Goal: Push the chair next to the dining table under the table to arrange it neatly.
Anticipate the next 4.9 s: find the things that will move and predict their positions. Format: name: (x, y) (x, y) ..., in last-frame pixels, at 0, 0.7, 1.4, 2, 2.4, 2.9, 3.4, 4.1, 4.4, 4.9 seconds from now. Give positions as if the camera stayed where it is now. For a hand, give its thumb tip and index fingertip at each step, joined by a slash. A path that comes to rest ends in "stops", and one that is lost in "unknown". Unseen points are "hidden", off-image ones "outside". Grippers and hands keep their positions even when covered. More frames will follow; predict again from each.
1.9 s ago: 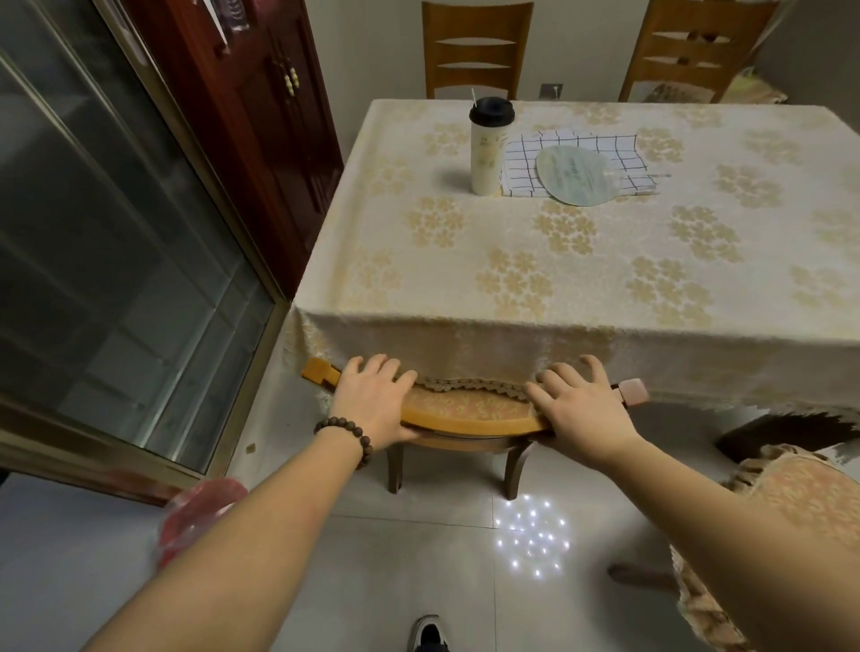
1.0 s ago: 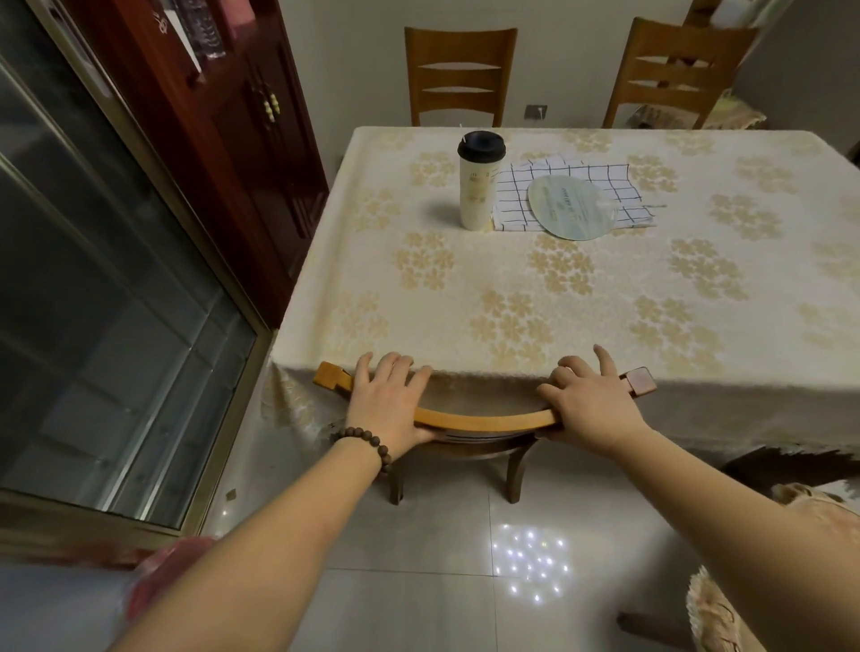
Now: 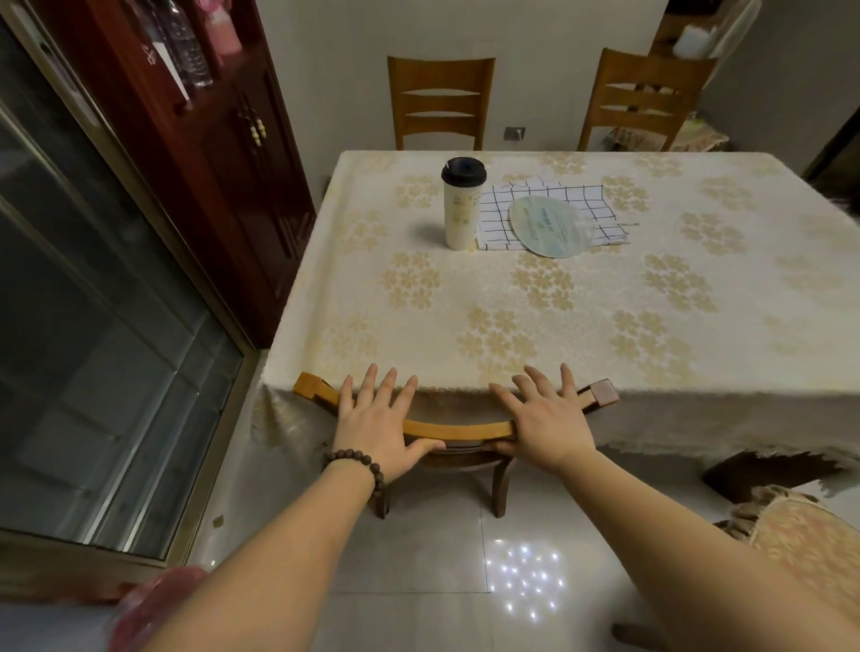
wooden chair with cushion: (800, 558) (800, 558) (800, 558) (800, 558) (800, 558) outside outside outside outside outside
left hand: (446, 433)/(415, 368) (721, 584)/(686, 498) unknown
right hand: (485, 436)/(490, 375) (828, 649)/outside unknown

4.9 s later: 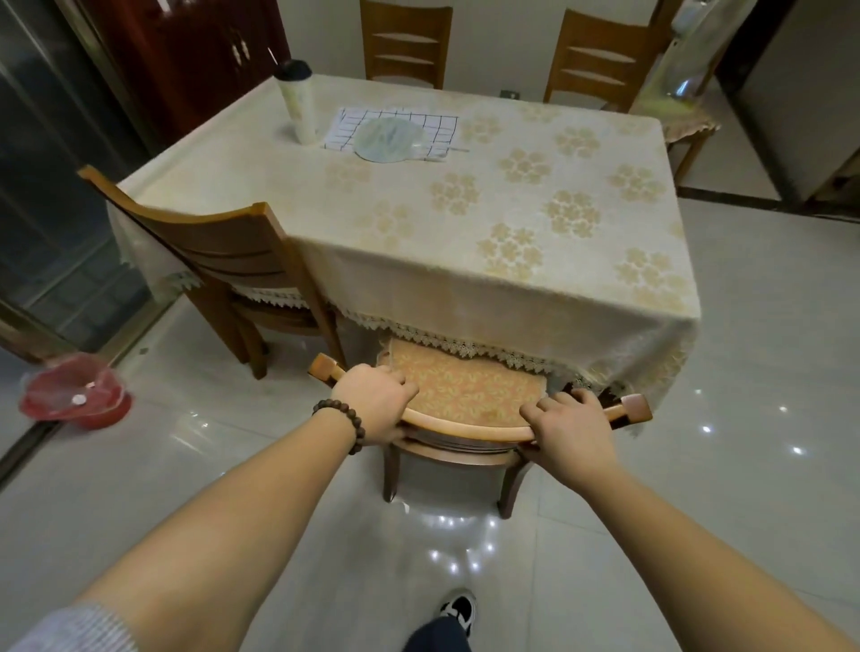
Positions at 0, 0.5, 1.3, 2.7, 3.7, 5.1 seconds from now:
wooden chair with cushion: (461, 419) (467, 366) (474, 319) (478, 297) stops
left hand: (420, 426)/(414, 385) (434, 343)/(429, 314) (441, 283)/(452, 246) (742, 361)/(750, 316) outside (743, 62)/(722, 55)
right hand: (523, 452)/(533, 430) (524, 358)/(526, 346) (520, 293)/(514, 268) (820, 436)/outside outside (787, 58)/(782, 45)

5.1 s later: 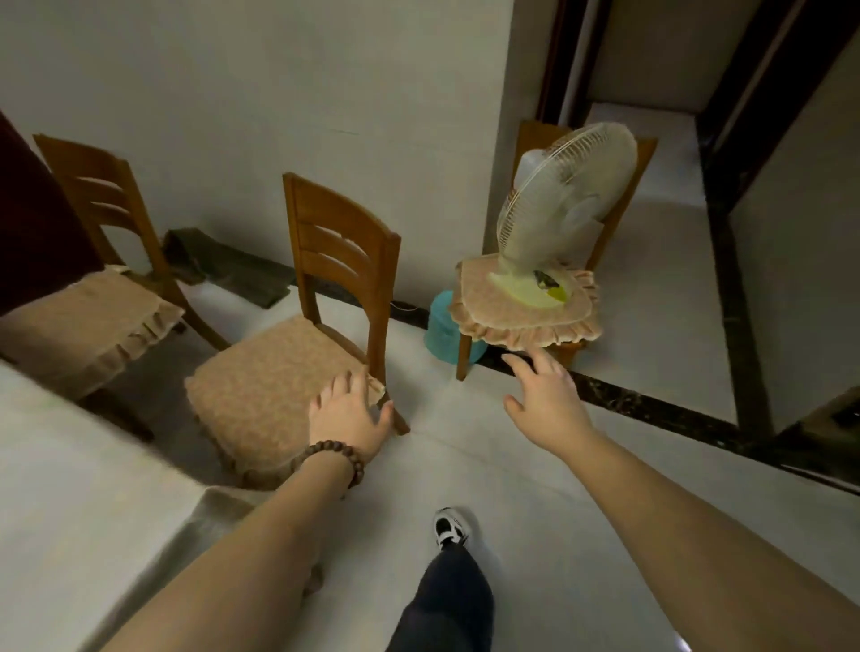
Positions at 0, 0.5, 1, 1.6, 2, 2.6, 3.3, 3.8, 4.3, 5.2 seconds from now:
wooden chair with cushion: (309, 336) (309, 336) (309, 336) (313, 321) (291, 327) (266, 354) (272, 330) (253, 330) (222, 336) (176, 346)
left hand: (391, 395)/(364, 361) (404, 205)/(374, 198) (389, 188)/(348, 183) (371, 215)/(364, 219) (343, 230)/(334, 230) (311, 282)/(297, 280) (311, 255)/(315, 264) (278, 252)/(261, 260) (236, 279)/(221, 287) (186, 309)/(177, 317)
right hand: (505, 393)/(507, 350) (459, 223)/(451, 199) (404, 175)/(388, 156) (366, 193)/(342, 177) (339, 206)/(308, 189) (295, 234)/(282, 245) (272, 222)/(274, 227) (224, 223)/(225, 231) (201, 241)/(202, 248) (120, 273)/(126, 282)

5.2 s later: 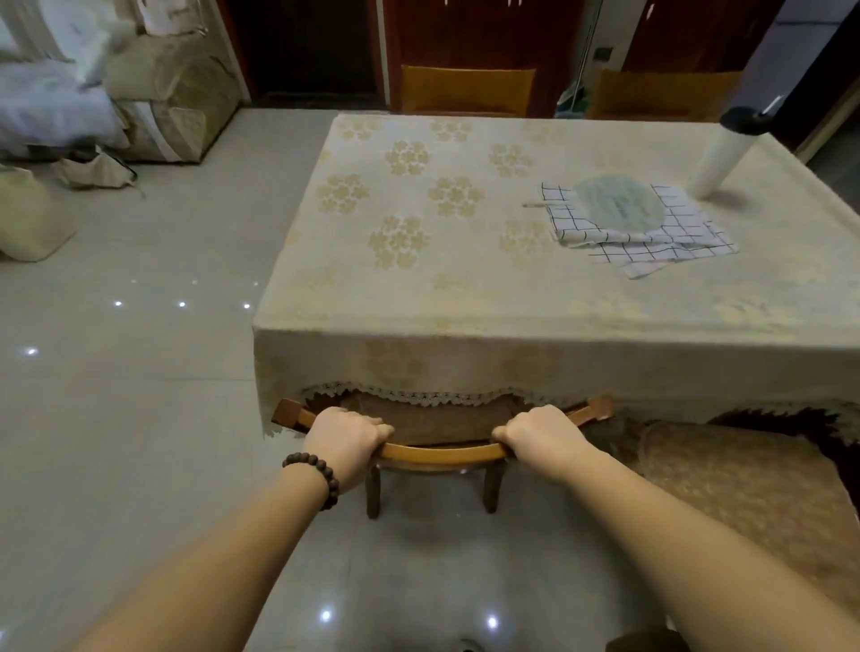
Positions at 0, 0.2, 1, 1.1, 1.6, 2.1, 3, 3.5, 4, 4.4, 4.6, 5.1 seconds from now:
wooden chair with cushion: (437, 446) (453, 434) (406, 408) (404, 403) (419, 400) (416, 404) (445, 397) stops
wooden chair with cushion: (752, 518) (752, 518) (752, 518) (752, 518) (752, 518) (752, 518) (752, 518) (752, 518) (752, 518) (814, 592) (809, 595) (786, 590)
left hand: (377, 438)/(390, 430) (398, 423)/(414, 406) (367, 388)/(367, 331) (372, 381)/(372, 323) (379, 374)/(386, 320) (380, 379)/(385, 319) (545, 395)/(542, 342) outside/(858, 545) outside outside outside outside
right hand: (512, 442)/(502, 442) (524, 418)/(516, 419) (443, 384)/(425, 341) (444, 377)/(428, 332) (454, 379)/(442, 334) (452, 375)/(436, 327) (592, 437)/(636, 390) outside outside outside outside outside

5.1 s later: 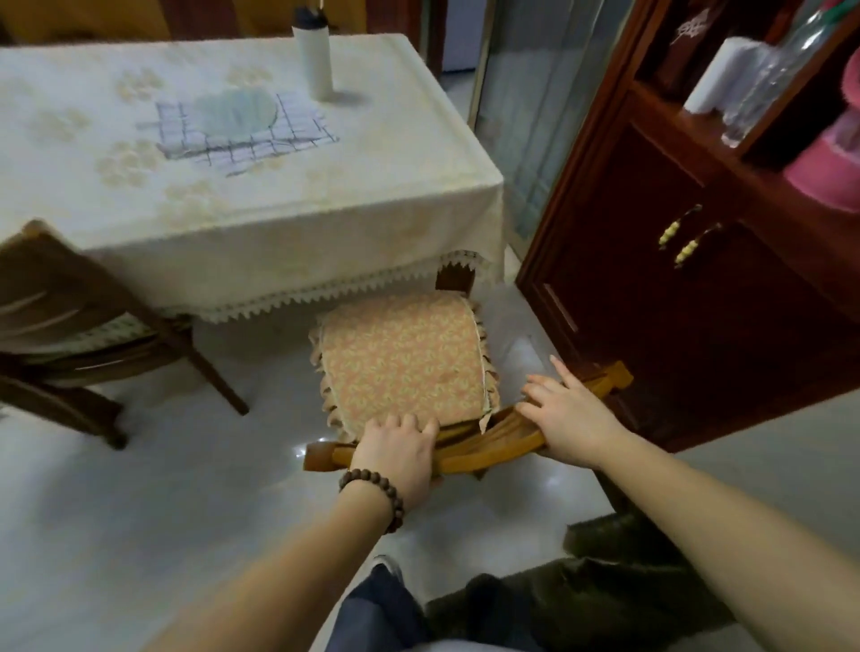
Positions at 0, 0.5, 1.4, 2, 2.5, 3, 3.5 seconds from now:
wooden chair with cushion: (430, 403) (428, 403) (369, 365) (347, 327) (368, 298) (357, 287) (358, 285)
left hand: (434, 458)/(431, 412) (430, 460)/(410, 465) (341, 370)/(330, 362) (284, 286)/(284, 267) (327, 246)/(323, 230) (317, 227)/(313, 202) (307, 228)/(310, 179)
right hand: (529, 445)/(520, 408) (527, 424)/(511, 412) (441, 359)/(441, 338) (365, 285)/(369, 269) (392, 235)/(386, 217) (389, 228)/(375, 202) (380, 221)/(362, 178)

